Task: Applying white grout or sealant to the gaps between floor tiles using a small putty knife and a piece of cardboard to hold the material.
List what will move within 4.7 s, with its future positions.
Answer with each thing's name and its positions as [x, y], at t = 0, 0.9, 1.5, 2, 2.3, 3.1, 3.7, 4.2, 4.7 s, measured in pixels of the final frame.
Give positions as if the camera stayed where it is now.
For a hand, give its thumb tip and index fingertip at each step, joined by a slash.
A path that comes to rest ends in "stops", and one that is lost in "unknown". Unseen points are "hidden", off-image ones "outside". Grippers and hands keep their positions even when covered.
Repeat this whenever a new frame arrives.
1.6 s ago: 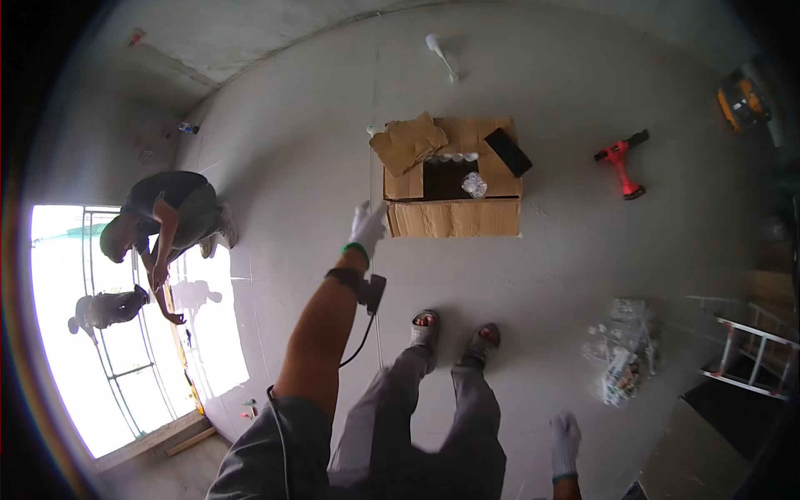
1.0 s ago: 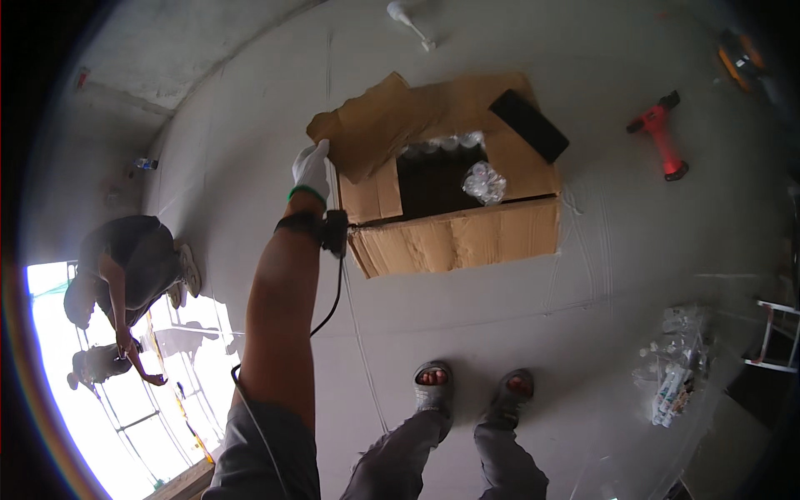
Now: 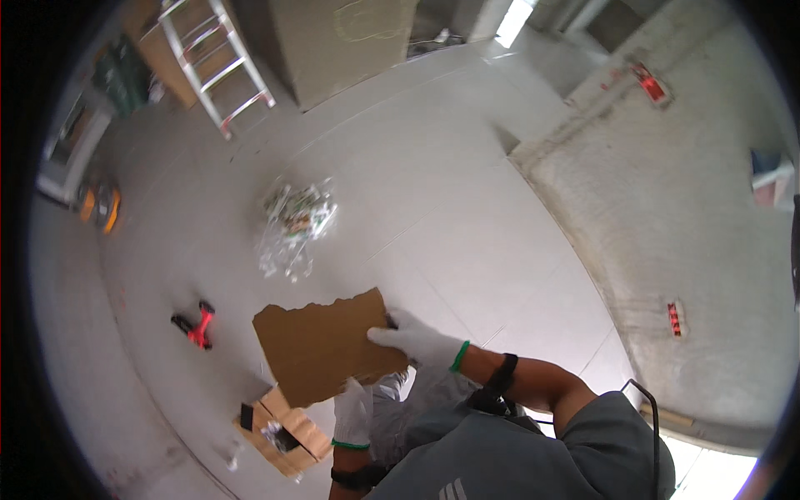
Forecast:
torn brown cardboard piece: [329, 345] [305, 211] [370, 109] [471, 31] [450, 22] [504, 25] [585, 29] [544, 16] [563, 26]
small narrow dark putty knife: [423, 309] [546, 217] [559, 142] hidden hidden hidden hidden [611, 71] [614, 69]
left hand: [353, 371]/[347, 348] [317, 213]/[301, 219] [374, 106]/[364, 109] [467, 29]/[460, 33] [456, 20]/[448, 22] [509, 24]/[503, 26] [581, 29]/[577, 31] [548, 15]/[544, 17] [567, 27]/[563, 27]
right hand: [371, 332]/[367, 326] [545, 213]/[540, 215] [551, 136]/[551, 138] [512, 132]/[512, 135] [533, 111]/[532, 111] [567, 87]/[568, 95] [590, 68]/[588, 72] [611, 69]/[609, 72] [615, 67]/[613, 71]

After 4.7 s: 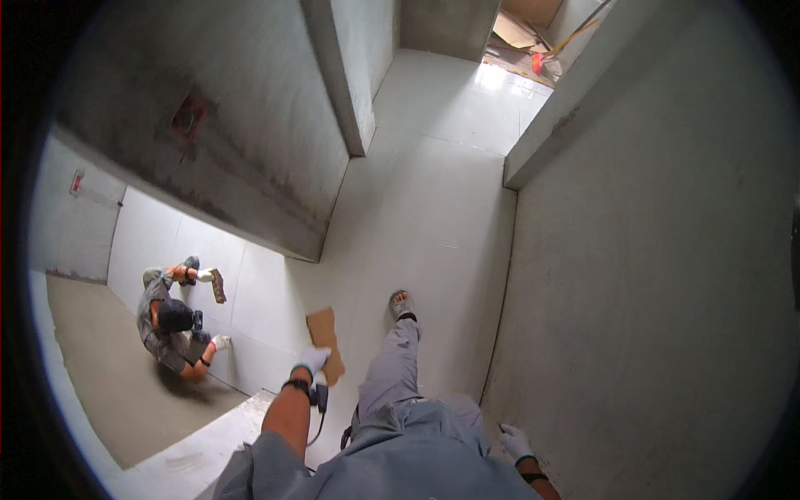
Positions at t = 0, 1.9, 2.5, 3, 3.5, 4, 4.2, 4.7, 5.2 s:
torn brown cardboard piece: [325, 343] [390, 96] [400, 66] [409, 86] stops
small narrow dark putty knife: [504, 429] [518, 75] [452, 54] [404, 64] stops
left hand: [332, 348]/[328, 352] [397, 92]/[387, 106] [405, 65]/[403, 71] [412, 84]/[408, 90] stops
right hand: [504, 433]/[502, 424] [522, 74]/[517, 78] [455, 54]/[449, 54] [406, 63]/[401, 64] stops

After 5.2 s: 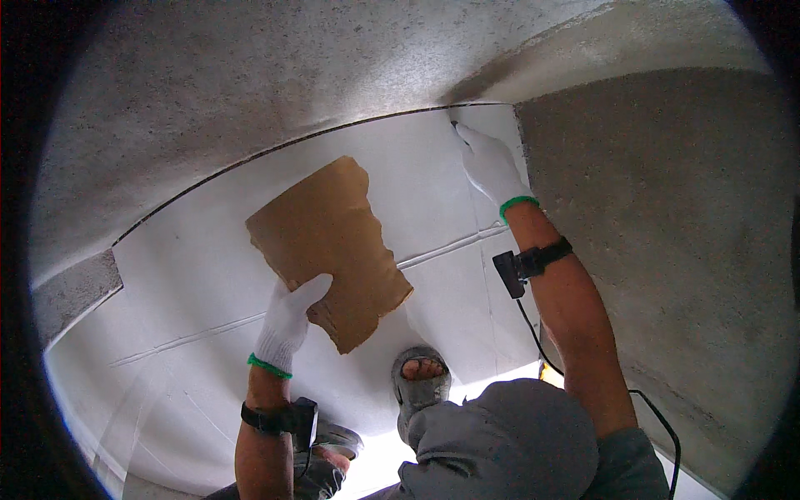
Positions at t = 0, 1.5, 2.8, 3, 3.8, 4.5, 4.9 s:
torn brown cardboard piece: [330, 250] [351, 206] [352, 204] [353, 205] [368, 209] [418, 212] [415, 216]
small narrow dark putty knife: [459, 130] [455, 202] [471, 250] [470, 251] [484, 267] [460, 227] [442, 232]
left hand: [324, 279]/[317, 251] [349, 221]/[340, 209] [349, 221]/[344, 213] [348, 219]/[345, 216] [358, 219]/[360, 223] [397, 213]/[401, 216] [394, 208]/[408, 208]
right hand: [464, 142]/[460, 128] [462, 220]/[458, 201] [481, 270]/[476, 248] [482, 272]/[475, 249] [499, 282]/[489, 264] [464, 240]/[452, 210] [460, 257]/[446, 225]

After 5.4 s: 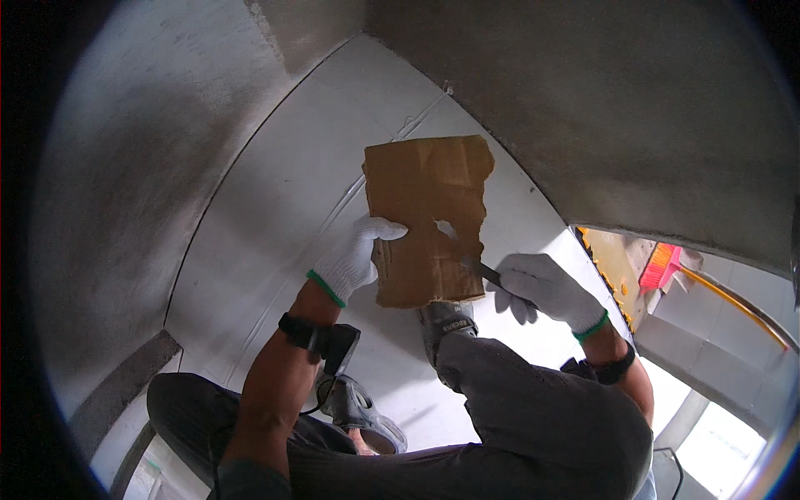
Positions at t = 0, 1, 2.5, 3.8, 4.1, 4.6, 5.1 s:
torn brown cardboard piece: [428, 221] [293, 164] [301, 265] [302, 268] stops
small narrow dark putty knife: [492, 276] [482, 208] [409, 132] [411, 139] stops
left hand: [405, 224]/[413, 211] [260, 197]/[266, 175] [294, 305]/[299, 279] [299, 306]/[302, 274] [299, 310]/[304, 277] stops
right hand: [505, 276]/[503, 292] [506, 221]/[487, 194] [436, 129]/[411, 127] [437, 128]/[415, 139] stops

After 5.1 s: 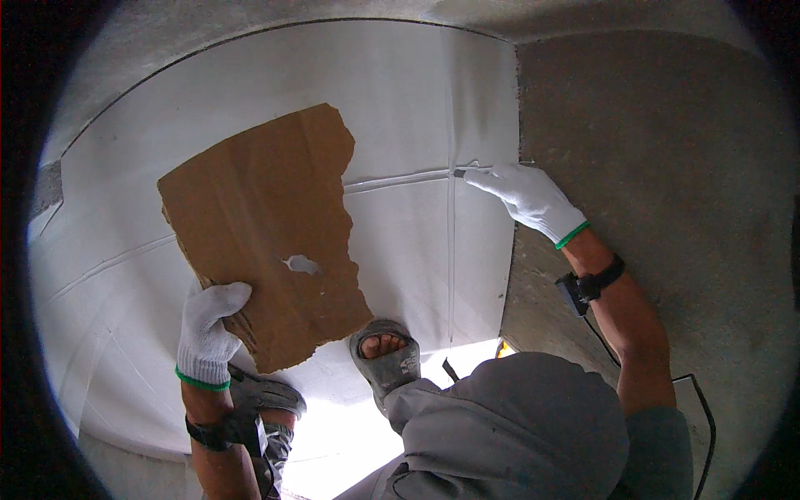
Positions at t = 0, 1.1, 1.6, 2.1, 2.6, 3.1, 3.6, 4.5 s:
torn brown cardboard piece: [268, 235] [276, 237] [301, 234] [299, 220] [267, 206] [221, 89] [455, 23] outside
small narrow dark putty knife: [465, 174] [471, 177] [437, 220] [417, 268] [448, 211] [492, 183] [403, 194] [384, 173]
left hand: [238, 289]/[255, 244] [243, 283]/[261, 234] [270, 270]/[290, 231] [249, 253]/[285, 215] [230, 245]/[250, 204] [110, 128]/[179, 72] outside outside
right hand: [496, 184]/[469, 178] [503, 185]/[474, 177] [487, 245]/[445, 215] [451, 287]/[418, 266] [450, 232]/[446, 203] [496, 203]/[486, 203] [405, 178]/[394, 189] [393, 172]/[386, 169]

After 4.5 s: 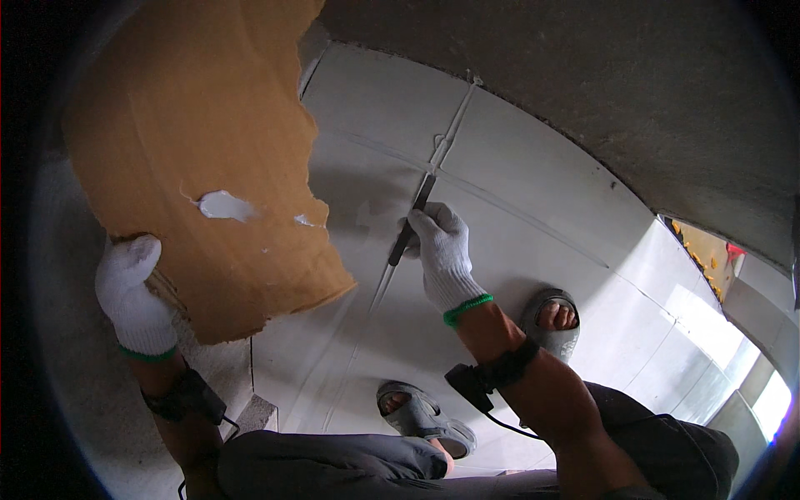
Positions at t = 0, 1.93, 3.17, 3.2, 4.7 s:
torn brown cardboard piece: [206, 169] [233, 176] [248, 175] [248, 179] [278, 293]
small narrow dark putty knife: [411, 220] [417, 222] [397, 286] [396, 289] [434, 220]
left hand: [141, 245]/[146, 221] [168, 243]/[184, 204] [199, 220]/[209, 207] [200, 218]/[211, 207] [244, 332]/[250, 328]
right hand: [415, 212]/[410, 214] [416, 215]/[413, 215] [398, 270]/[391, 273] [397, 274]/[389, 275] [462, 208]/[436, 214]

